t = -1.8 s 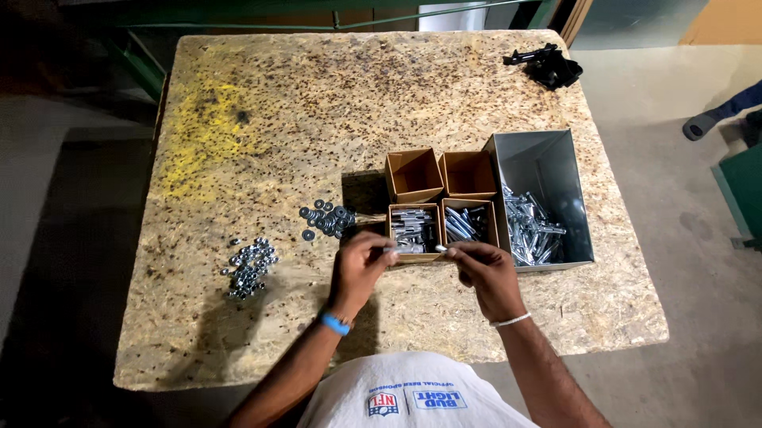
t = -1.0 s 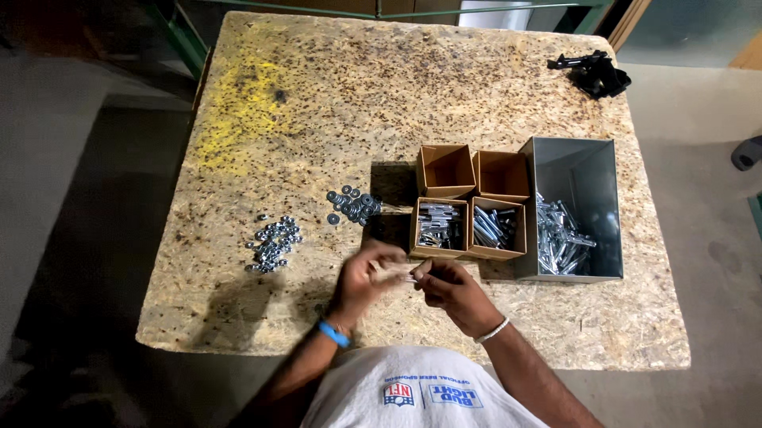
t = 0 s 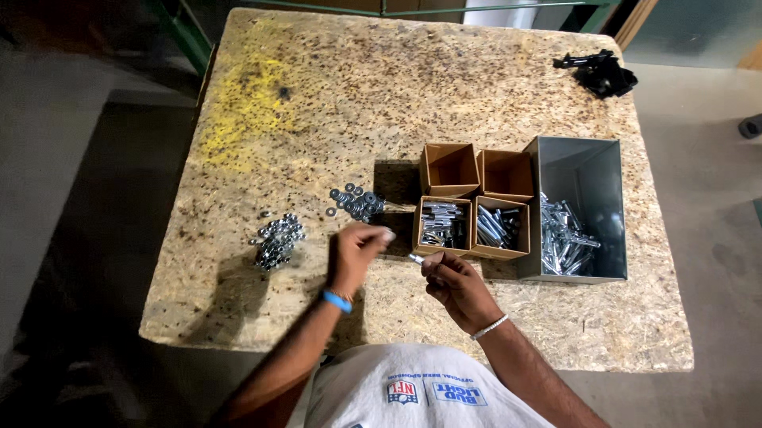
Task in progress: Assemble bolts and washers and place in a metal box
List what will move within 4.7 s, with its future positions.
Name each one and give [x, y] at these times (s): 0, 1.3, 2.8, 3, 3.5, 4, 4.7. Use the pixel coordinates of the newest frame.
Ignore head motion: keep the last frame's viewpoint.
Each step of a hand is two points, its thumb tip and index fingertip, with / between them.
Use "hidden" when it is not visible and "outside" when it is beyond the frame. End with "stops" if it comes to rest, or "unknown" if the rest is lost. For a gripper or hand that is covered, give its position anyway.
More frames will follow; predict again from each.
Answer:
silver bolt: [423, 262] [420, 277] [429, 265] [430, 266] [431, 266] [430, 266] [432, 283]
metal sleeve tube: [418, 259] [418, 276] [426, 264] [425, 265] [426, 264] [424, 265] [428, 283]
flat steel washer: [388, 237] [410, 271] [421, 263] [419, 266] [421, 265] [419, 265] [423, 280]
left hand: [383, 237]/[385, 230] [309, 250]/[306, 244] [420, 272]/[421, 248] [416, 271]/[425, 257] [408, 270]/[422, 261] [417, 261]/[416, 266] [422, 271]/[412, 281]
right hand: [424, 266]/[423, 265] [423, 275]/[418, 271] [433, 266]/[432, 267] [433, 267]/[432, 267] [433, 266]/[433, 266] [432, 266]/[432, 266] [432, 272]/[442, 290]

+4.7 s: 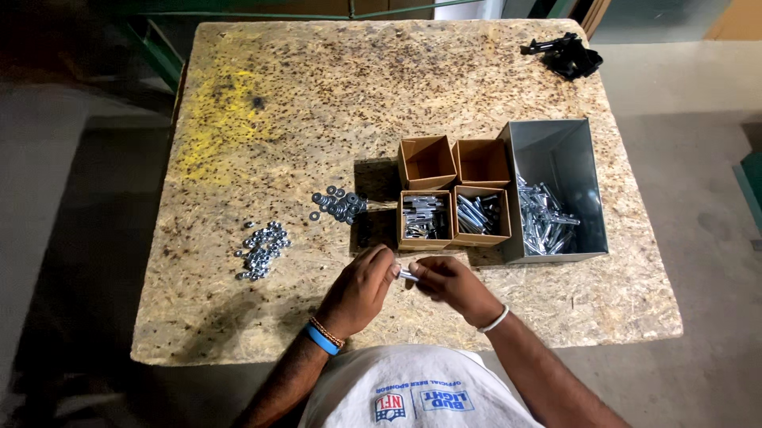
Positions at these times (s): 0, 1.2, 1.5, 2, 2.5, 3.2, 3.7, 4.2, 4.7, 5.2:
silver bolt: hidden hidden hidden [489, 226] [489, 218] [410, 248] [413, 252] [416, 250] [404, 250] [387, 251]
metal sleeve tube: hidden hidden hidden hidden [428, 206] [392, 251] [405, 249] [411, 248] [400, 249] [385, 250]
flat steel washer: hidden hidden hidden hidden hidden hidden hidden hidden [358, 219] [370, 244]
left hand: [399, 265]/[391, 276] [374, 250]/[376, 266] [387, 246]/[383, 259] [417, 217]/[420, 215] [431, 213]/[429, 208] [401, 254]/[405, 246] [340, 221]/[336, 217] [332, 218]/[328, 219] [352, 221]/[355, 228] [366, 257]/[369, 249]
right hand: [411, 265]/[422, 281] [480, 225]/[484, 221] [484, 221]/[486, 220] [498, 222]/[488, 212] [489, 216]/[490, 215] [418, 249]/[413, 244] [418, 248]/[416, 248] [424, 246]/[422, 248] [413, 246]/[412, 251] [394, 246]/[397, 256]

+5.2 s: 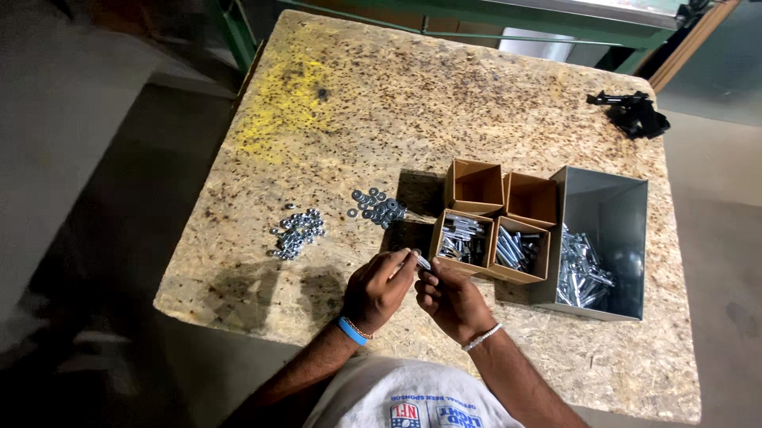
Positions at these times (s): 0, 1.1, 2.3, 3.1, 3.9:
silver bolt: [426, 265] [446, 262] [455, 269] [448, 269] [446, 268]
metal sleeve tube: [424, 263] [444, 261] [442, 266] stops
flat steel washer: [417, 254] [436, 257] [429, 263] stops
silver hex nut: hidden [391, 239] [426, 262] stops
left hand: [410, 265]/[415, 259] [387, 241]/[388, 230] [428, 264]/[431, 253] [433, 271]/[437, 255] [426, 256]/[423, 255]
right hand: [434, 262]/[435, 272] [458, 261]/[455, 266] [450, 268]/[449, 268] [451, 265]/[449, 278] [451, 266]/[446, 275]

